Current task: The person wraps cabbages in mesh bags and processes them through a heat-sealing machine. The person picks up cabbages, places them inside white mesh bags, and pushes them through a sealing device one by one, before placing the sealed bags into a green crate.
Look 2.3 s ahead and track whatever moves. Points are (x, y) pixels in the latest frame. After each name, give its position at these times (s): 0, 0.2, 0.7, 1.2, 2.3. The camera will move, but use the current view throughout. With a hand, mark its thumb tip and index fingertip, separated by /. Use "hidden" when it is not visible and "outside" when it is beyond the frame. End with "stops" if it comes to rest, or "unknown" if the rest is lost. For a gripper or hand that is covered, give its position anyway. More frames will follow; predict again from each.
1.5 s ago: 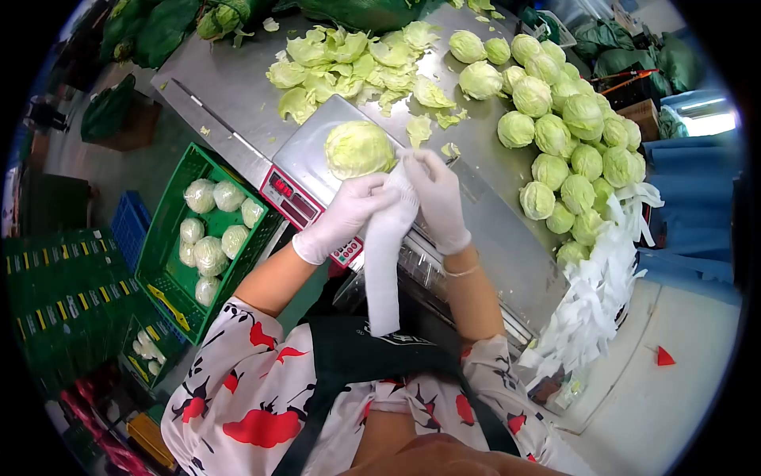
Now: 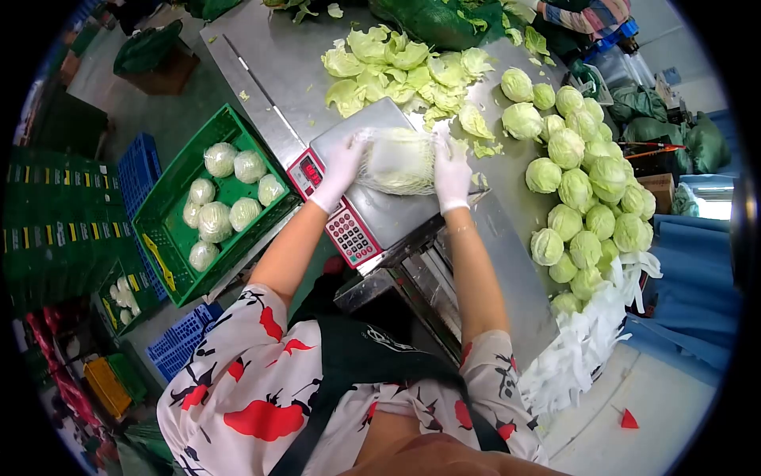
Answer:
pale green cabbage: (397, 163) (395, 165) (410, 242) (510, 302) (513, 310)
white foam mesh sleeve: (398, 159) (397, 156) (422, 244) (519, 299) (516, 307)
left hand: (363, 142)/(365, 143) (365, 134)/(373, 139) (392, 192)/(429, 204) (533, 268)/(542, 271) (439, 285)/(449, 275)
right hand: (438, 142)/(443, 149) (439, 136)/(435, 151) (474, 229)/(457, 222) (529, 304)/(535, 289) (489, 381)/(490, 372)

